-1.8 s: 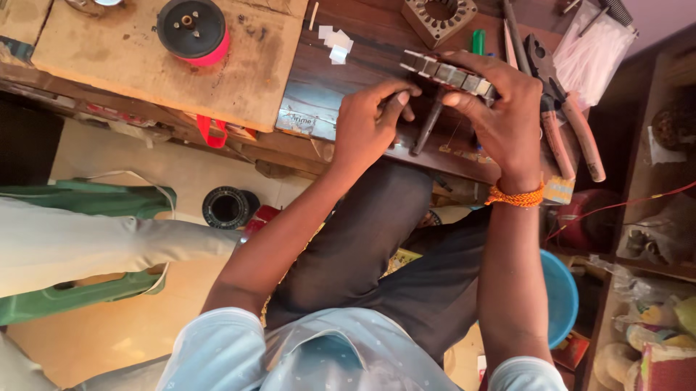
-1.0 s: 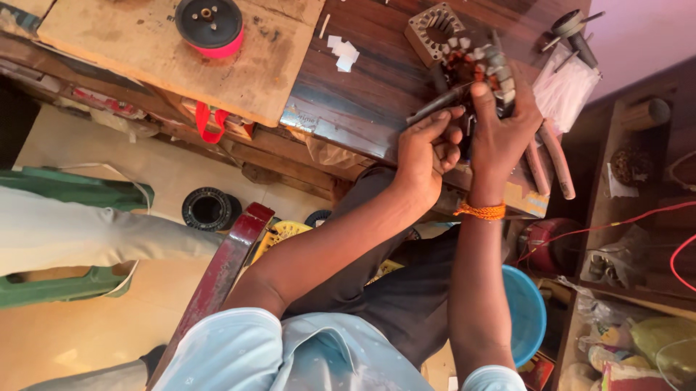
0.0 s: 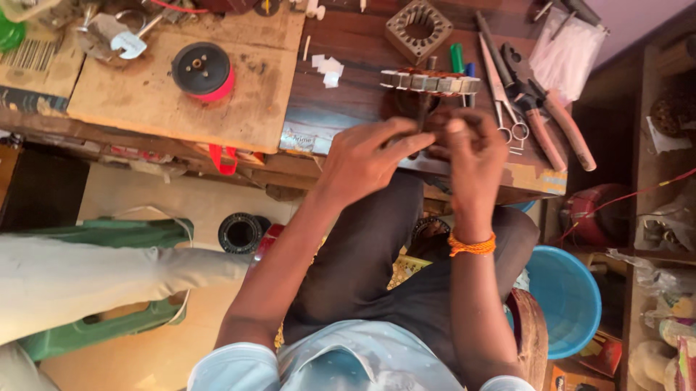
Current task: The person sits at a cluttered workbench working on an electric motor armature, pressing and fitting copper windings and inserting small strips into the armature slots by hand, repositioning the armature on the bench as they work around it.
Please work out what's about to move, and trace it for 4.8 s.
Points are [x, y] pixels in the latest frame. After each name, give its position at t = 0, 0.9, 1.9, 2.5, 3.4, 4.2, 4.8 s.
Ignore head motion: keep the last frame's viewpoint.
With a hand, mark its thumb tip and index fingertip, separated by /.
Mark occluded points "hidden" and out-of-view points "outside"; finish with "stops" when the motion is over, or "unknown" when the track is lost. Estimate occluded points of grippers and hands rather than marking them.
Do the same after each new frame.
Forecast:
copper-wound motor armature with shaft: [430, 84] [430, 84] [430, 84] [430, 84] [314, 67] [322, 72] [299, 64]
blue marker pen: [470, 87] [470, 87] [344, 255] [364, 200] [402, 99] [393, 92] [398, 96]
blue marker cap: [470, 70] [470, 70] hidden [268, 175] [278, 53] [289, 60] [278, 67]
left hand: [402, 145]/[433, 135] [338, 110]/[351, 99] [307, 249]/[313, 237] [271, 191]/[283, 174] [301, 72]/[289, 45] [311, 78]/[299, 54] [268, 71]/[266, 39]
right hand: [456, 120]/[453, 116] [424, 92]/[435, 82] [292, 253]/[298, 226] [425, 264]/[423, 236] [296, 72]/[301, 51] [304, 73]/[307, 58] [307, 74]/[331, 61]

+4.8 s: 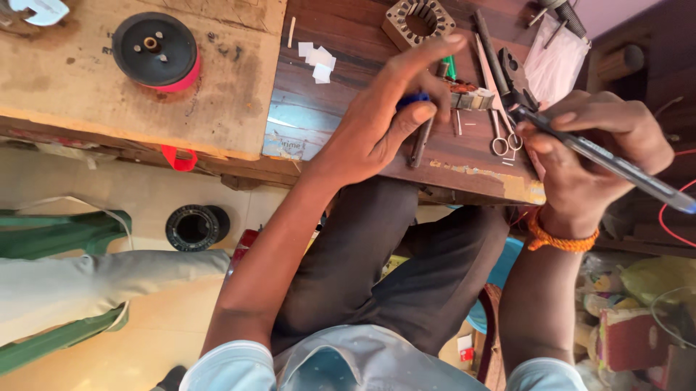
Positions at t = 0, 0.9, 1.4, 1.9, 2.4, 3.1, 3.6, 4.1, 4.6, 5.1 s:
copper-wound motor armature with shaft: [448, 98] [439, 65] [439, 65] [439, 65] [439, 65] [439, 65] [442, 52] [459, 63] [455, 58] [454, 73]
blue marker pen: [605, 159] [476, 131] [469, 170] [508, 68] outside stops
blue marker cap: [414, 100] [415, 145] [416, 168] [493, 43] outside stops
left hand: [430, 114]/[434, 67] [413, 115]/[433, 76] [441, 131]/[463, 96] [385, 130]/[433, 108] [401, 104]/[449, 85] [434, 97]/[430, 89] [440, 77]/[436, 79] [447, 81]/[439, 71] [441, 80]/[437, 67] [445, 87]/[440, 77]
right hand: [521, 133]/[550, 113] [410, 144]/[428, 130] [450, 168]/[457, 170] [513, 121]/[555, 84] [429, 115]/[439, 94] [463, 78]/[464, 72] [468, 16]/[471, 9] [474, 26]/[479, 23] [475, 24]/[483, 19] [475, 38]/[478, 33]

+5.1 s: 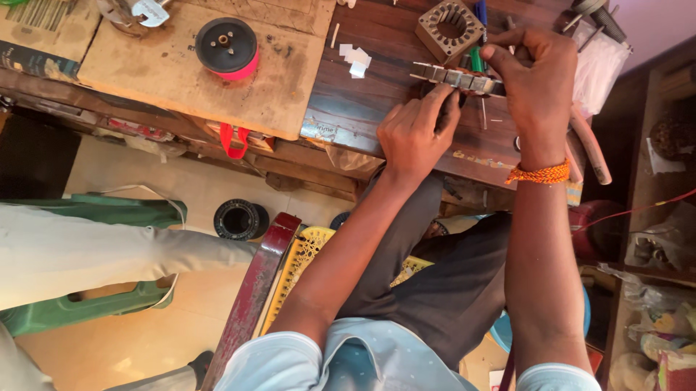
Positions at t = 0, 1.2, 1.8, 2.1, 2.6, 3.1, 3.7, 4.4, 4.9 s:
copper-wound motor armature with shaft: [459, 80] [467, 68] [480, 62] [482, 63] [478, 60] [478, 66] [467, 61] [465, 58] [476, 64]
left hand: [454, 95]/[447, 85] [452, 77]/[466, 41] [476, 82]/[481, 45] [477, 85]/[484, 44] [476, 82]/[486, 37] [472, 82]/[491, 48] [455, 98]/[460, 90] [462, 70]/[461, 80] [480, 74]/[516, 11]
right hand: [487, 51]/[489, 47] [480, 45]/[478, 38] [504, 86]/[508, 85] [505, 88]/[511, 85] [480, 105]/[485, 99] [476, 114]/[476, 96] [486, 118]/[490, 107] [486, 26]/[488, 25] [524, 48]/[525, 43]

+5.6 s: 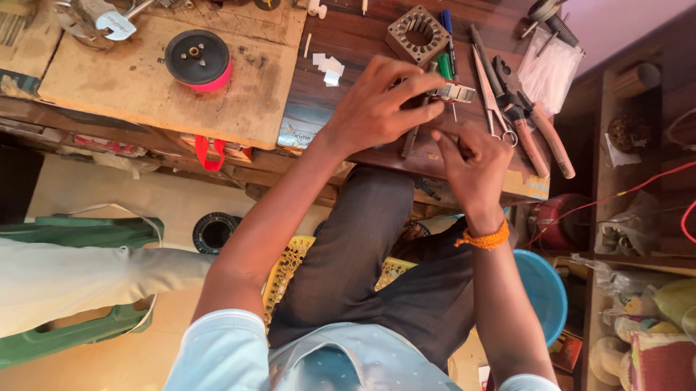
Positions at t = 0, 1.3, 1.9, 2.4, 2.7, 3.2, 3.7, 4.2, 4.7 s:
copper-wound motor armature with shaft: [435, 92] [433, 72] [439, 76] [435, 73] [446, 80] [440, 72] [435, 69] [444, 73] [448, 84]
left hand: [419, 114]/[440, 103] [435, 88]/[424, 90] [445, 95]/[458, 23] [442, 90]/[450, 56] [438, 98]/[462, 74] [434, 95]/[425, 95] [433, 85]/[419, 91] [444, 88]/[463, 30] [437, 96]/[459, 69]
right hand: [437, 134]/[443, 129] [458, 50]/[461, 46] [476, 89]/[478, 88] [451, 101]/[453, 93] [445, 119]/[450, 111] [460, 116]/[471, 110] [444, 46]/[448, 37] [486, 63]/[489, 65] [442, 107]/[446, 104]

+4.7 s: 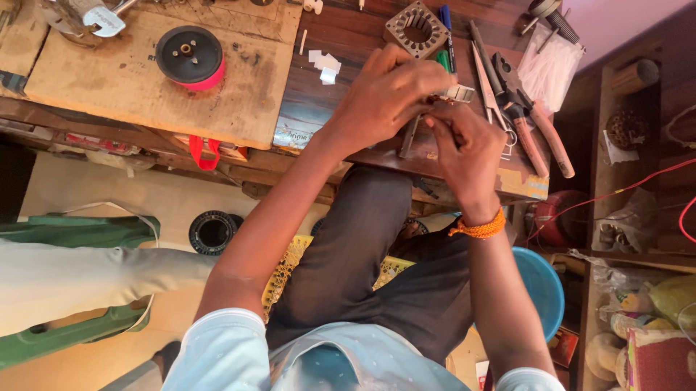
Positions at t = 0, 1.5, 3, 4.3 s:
copper-wound motor armature with shaft: [437, 95] [428, 83] [410, 86] [421, 85]
left hand: [427, 106]/[448, 80] [424, 101]/[414, 98] [410, 101]/[410, 72] [422, 112]/[414, 108]
right hand: [432, 117]/[436, 114] [447, 56]/[446, 56] [431, 115]/[435, 114] [446, 88]/[451, 84]

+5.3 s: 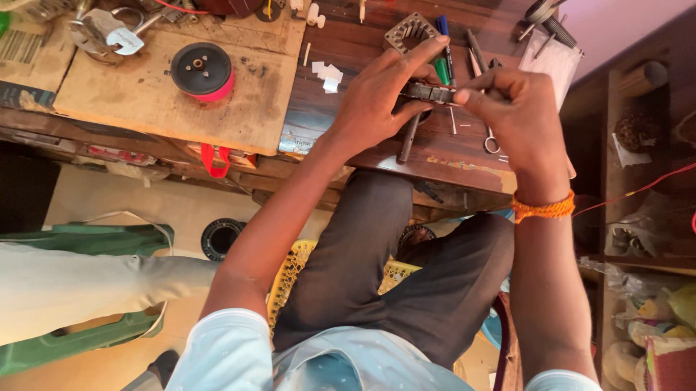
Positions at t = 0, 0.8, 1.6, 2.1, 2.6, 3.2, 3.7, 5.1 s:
copper-wound motor armature with shaft: [428, 93] [421, 90] [428, 101] [427, 99] [420, 95] [415, 93] [426, 98] [406, 93]
left hand: [430, 109]/[439, 45] [415, 109]/[407, 105] [432, 110]/[443, 64] [429, 113]/[443, 80] [422, 114]/[413, 112] [414, 106]/[403, 113] [432, 110]/[439, 56] [395, 116]/[395, 123]
right hand: [460, 97]/[464, 96] [444, 127]/[452, 117] [464, 79]/[467, 76] [436, 124]/[439, 120] [443, 143]/[451, 135] [430, 63]/[436, 58] [457, 101]/[461, 100] [375, 206]/[370, 200]

